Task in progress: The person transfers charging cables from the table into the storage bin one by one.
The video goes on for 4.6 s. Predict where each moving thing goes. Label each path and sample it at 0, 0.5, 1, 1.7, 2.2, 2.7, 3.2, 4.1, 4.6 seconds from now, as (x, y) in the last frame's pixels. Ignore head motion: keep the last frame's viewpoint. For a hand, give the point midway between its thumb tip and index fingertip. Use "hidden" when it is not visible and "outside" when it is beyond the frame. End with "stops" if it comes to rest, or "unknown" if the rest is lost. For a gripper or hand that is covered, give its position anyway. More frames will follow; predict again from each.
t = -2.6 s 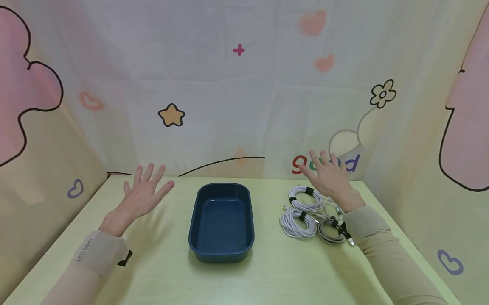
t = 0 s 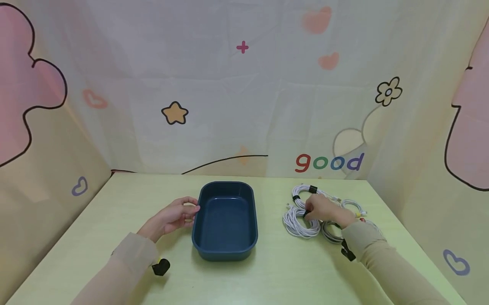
white coiled cable with one black strap: (301, 222) (300, 220) (295, 216) (286, 205) (277, 198) (264, 193) (249, 195) (228, 199) (224, 203)
right hand: (304, 212) (303, 208) (300, 206) (291, 197) (282, 191) (272, 188) (258, 188) (239, 192) (235, 195)

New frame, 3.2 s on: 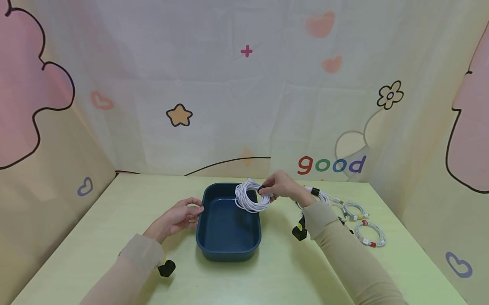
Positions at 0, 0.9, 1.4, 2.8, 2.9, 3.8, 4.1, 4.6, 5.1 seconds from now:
white coiled cable with one black strap: (252, 197) (231, 200) (227, 205) (228, 210) stops
right hand: (261, 189) (242, 193) (238, 196) (268, 182) (281, 181) (322, 199) (323, 200) (323, 192) (319, 190)

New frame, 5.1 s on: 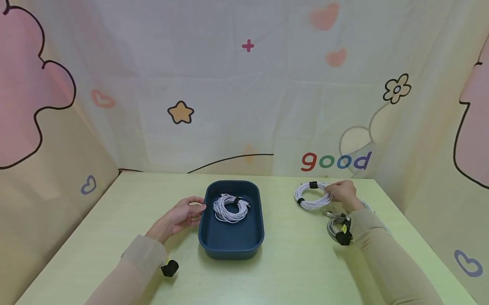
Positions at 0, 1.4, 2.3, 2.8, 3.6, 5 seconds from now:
white coiled cable with two black straps: (313, 196) (305, 193) (295, 190) (287, 190) (267, 192) (240, 218)
right hand: (323, 187) (315, 183) (304, 179) (296, 178) (278, 178) (250, 197)

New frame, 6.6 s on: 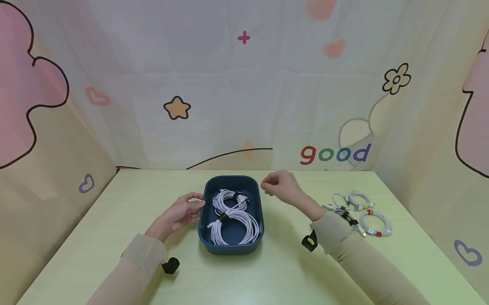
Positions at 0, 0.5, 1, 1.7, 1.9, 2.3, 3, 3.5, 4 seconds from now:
gray coiled cable: (344, 219) (344, 219) (344, 219) (342, 221) (341, 221) (340, 216) (331, 210) (322, 206) (314, 202)
right hand: (263, 184) (307, 178) (332, 193) (338, 211) (339, 209) (338, 204) (331, 200) (323, 197) (317, 193)

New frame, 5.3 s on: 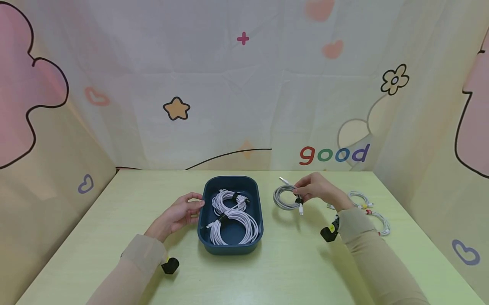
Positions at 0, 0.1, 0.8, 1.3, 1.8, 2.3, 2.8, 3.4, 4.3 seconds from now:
gray coiled cable: (288, 197) (285, 197) (270, 193) (258, 192) (245, 191) (238, 195) (237, 199) stops
right hand: (293, 189) (290, 188) (277, 185) (266, 183) (252, 182) (246, 184) (257, 175) (311, 178) (341, 198)

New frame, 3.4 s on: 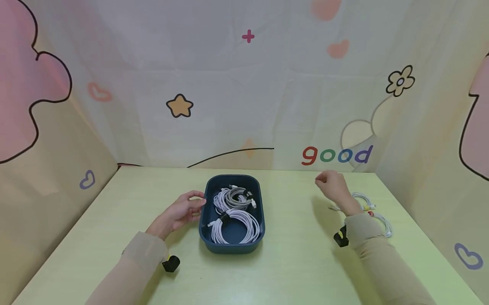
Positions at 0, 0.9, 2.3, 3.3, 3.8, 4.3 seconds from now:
short white looped cable: (339, 203) (337, 205) (331, 205) (313, 201) (304, 197) (289, 196)
right hand: (313, 179) (343, 199) (333, 195) (315, 192) (307, 190) (293, 188)

